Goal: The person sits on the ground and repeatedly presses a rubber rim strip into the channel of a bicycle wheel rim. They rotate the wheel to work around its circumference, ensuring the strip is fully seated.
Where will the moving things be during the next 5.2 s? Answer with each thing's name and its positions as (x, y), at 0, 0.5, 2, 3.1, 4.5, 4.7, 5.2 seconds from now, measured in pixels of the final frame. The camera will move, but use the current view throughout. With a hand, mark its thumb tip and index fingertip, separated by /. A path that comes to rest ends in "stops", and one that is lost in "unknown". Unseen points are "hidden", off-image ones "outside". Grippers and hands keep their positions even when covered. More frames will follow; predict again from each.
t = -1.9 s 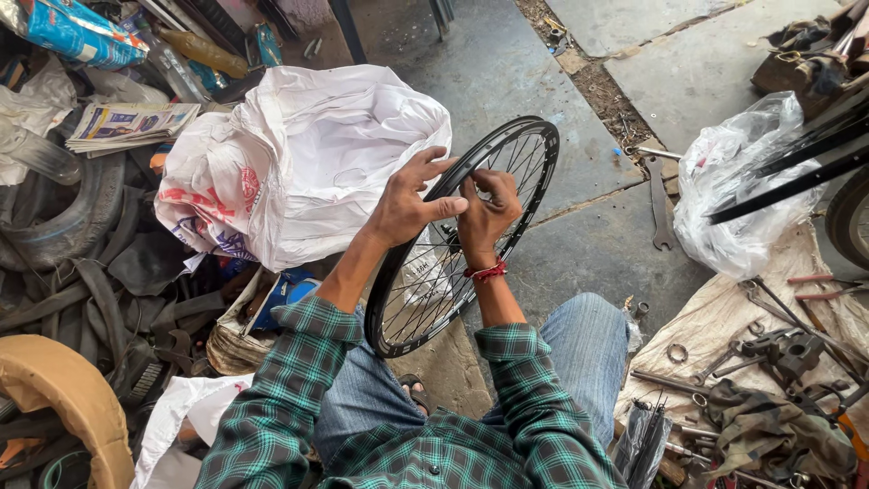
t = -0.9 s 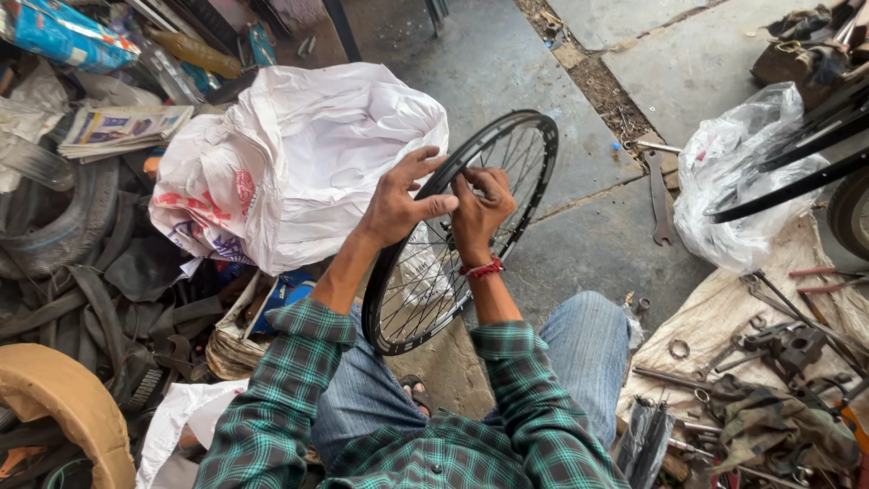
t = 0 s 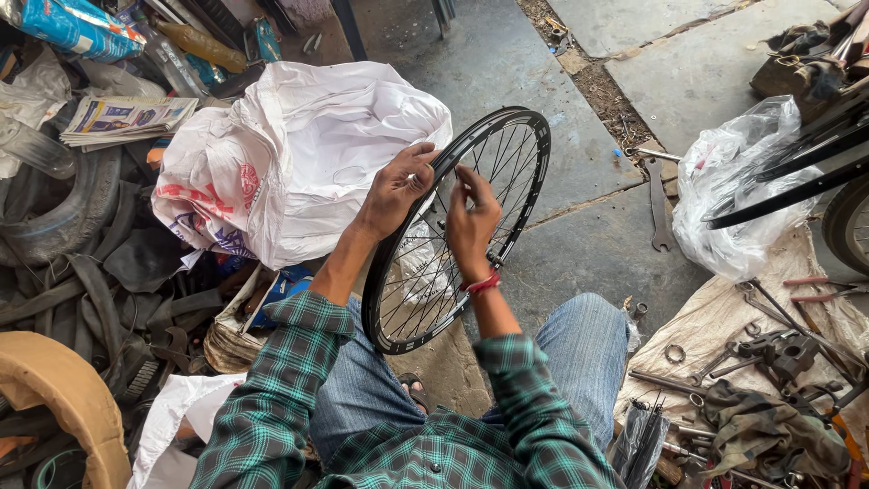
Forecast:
right hand: (456, 181)/(461, 167) (435, 190)/(441, 183) (437, 193)/(445, 190) (441, 198)/(434, 196) (436, 187)/(448, 193) (434, 189)/(444, 181) (434, 191)/(431, 192)

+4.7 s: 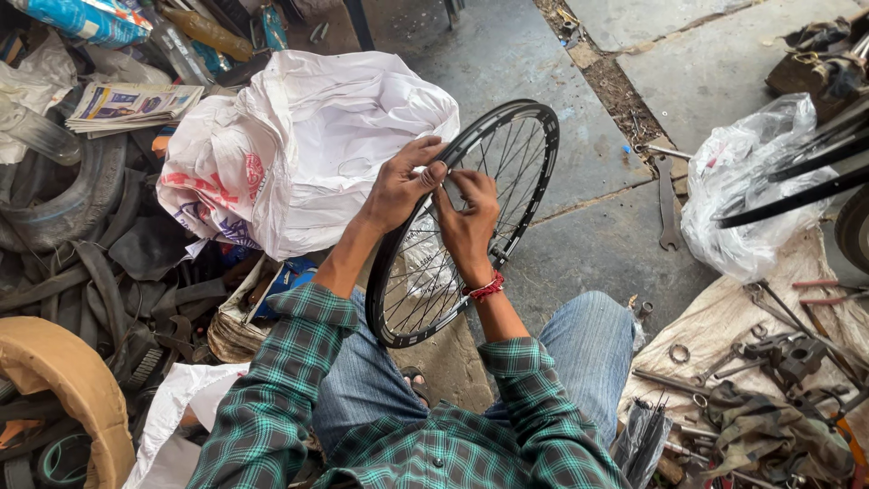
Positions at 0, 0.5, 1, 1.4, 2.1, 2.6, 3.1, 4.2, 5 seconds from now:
black spoked bicycle wheel: (464, 225) (465, 224) (465, 222) (465, 222) (467, 222) (461, 239) (457, 247) (452, 257) (448, 272)
left hand: (442, 166)/(450, 144) (441, 165)/(447, 144) (442, 165)/(451, 145) (443, 166)/(449, 146) (443, 166)/(452, 148) (436, 228)/(438, 205) (449, 228)/(452, 200) (456, 229)/(468, 209) (453, 228)/(465, 209)
right hand: (438, 182)/(448, 173) (438, 184)/(435, 184) (445, 187)/(437, 190) (444, 187)/(436, 191) (441, 181)/(446, 182) (426, 162)/(434, 160) (430, 171)/(438, 173) (435, 193)/(441, 192) (439, 189)/(438, 189)

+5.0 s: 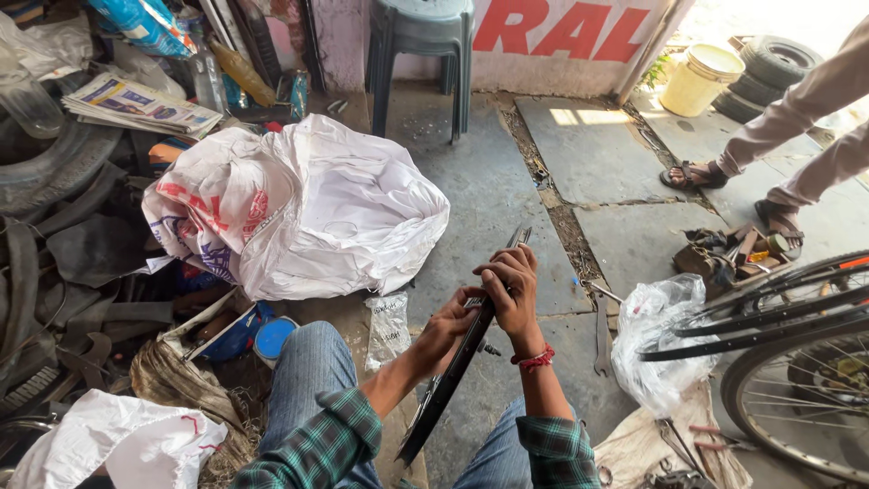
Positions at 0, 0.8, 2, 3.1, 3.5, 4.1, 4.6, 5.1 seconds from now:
black spoked bicycle wheel: (464, 348) (489, 336) (486, 353) (488, 328) (500, 319) (514, 291) (494, 307) (501, 310)
left hand: (476, 309)/(487, 295) (493, 334)/(496, 300) (499, 319)/(504, 301) (485, 332)/(490, 316) (496, 333)/(504, 309) (468, 331)/(475, 272) (451, 293)/(461, 242) (463, 288)/(484, 242)
right hand: (484, 274)/(478, 273) (508, 290)/(501, 271) (507, 286)/(494, 263) (516, 271)/(509, 252) (518, 272)/(509, 251) (519, 285)/(522, 272) (492, 260)/(488, 253) (496, 261)/(504, 258)

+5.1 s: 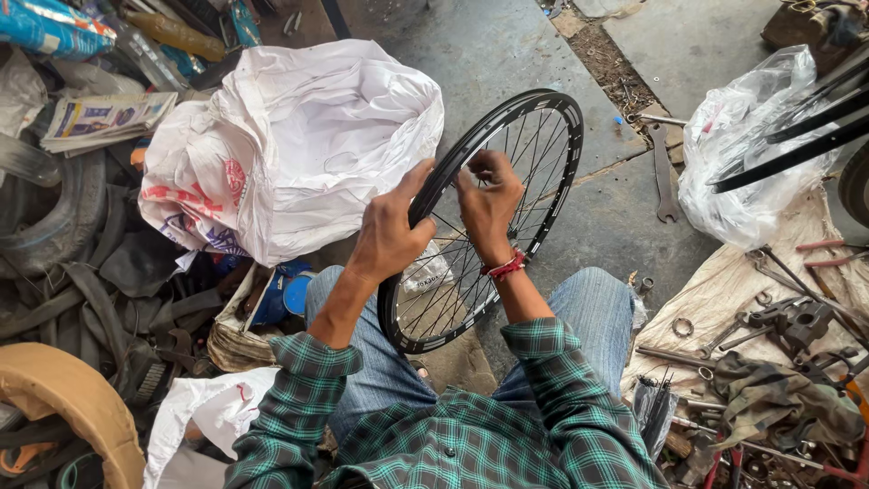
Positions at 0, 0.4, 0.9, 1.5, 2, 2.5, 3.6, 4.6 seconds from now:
left hand: (424, 216)/(425, 155) (439, 228)/(438, 156) stops

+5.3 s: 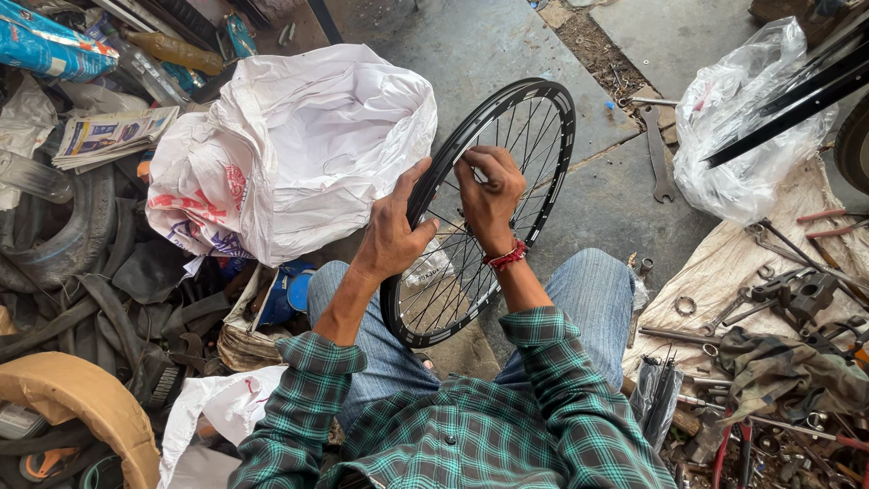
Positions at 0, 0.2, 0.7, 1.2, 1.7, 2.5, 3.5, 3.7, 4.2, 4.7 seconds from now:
left hand: (435, 223)/(426, 159) (437, 218)/(428, 153) (439, 220)/(431, 156) (431, 217)/(424, 155) (427, 220)/(423, 155) (432, 216)/(422, 152) (438, 225)/(429, 157) (430, 196)/(426, 147) (424, 188)/(422, 144) (422, 188)/(424, 144)
right hand: (460, 158)/(463, 156) (454, 177)/(465, 168) (449, 181)/(458, 168) (440, 178)/(446, 172) (440, 181)/(449, 174) (440, 181)/(437, 176) (446, 174)/(455, 176) (444, 184)/(456, 173) (428, 200)/(422, 200) (423, 199)/(426, 189)

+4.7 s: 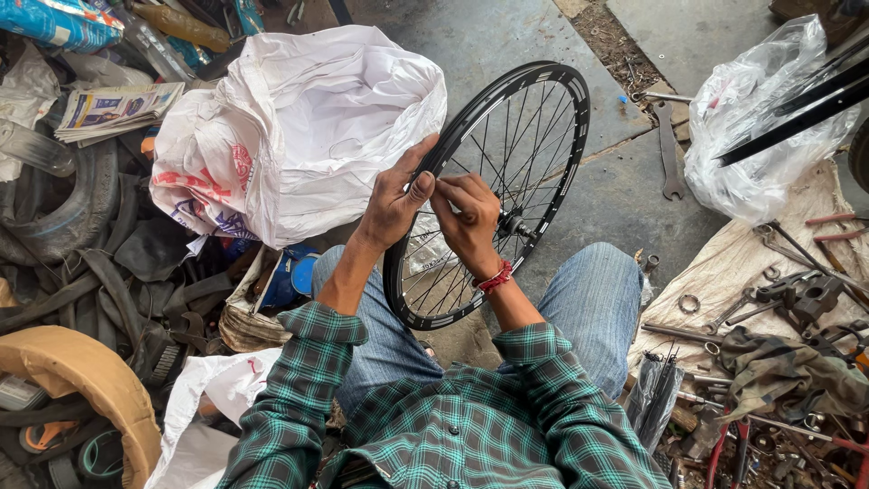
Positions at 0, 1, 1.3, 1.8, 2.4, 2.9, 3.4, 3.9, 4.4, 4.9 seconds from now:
left hand: (431, 178)/(433, 134) (434, 176)/(436, 136) (435, 176)/(435, 138) (440, 182)/(442, 142) (437, 179)/(438, 137) (438, 180)/(441, 138) (445, 184)/(445, 138) (469, 233)/(444, 136) (459, 224)/(432, 127) (457, 224)/(432, 130)
right hand: (430, 189)/(434, 180) (431, 192)/(440, 174) (429, 188)/(440, 180) (434, 192)/(442, 183) (439, 195)/(434, 190) (442, 191)/(436, 191) (440, 189)/(447, 191) (468, 154)/(478, 157) (441, 172)/(438, 169) (437, 176)/(437, 170)

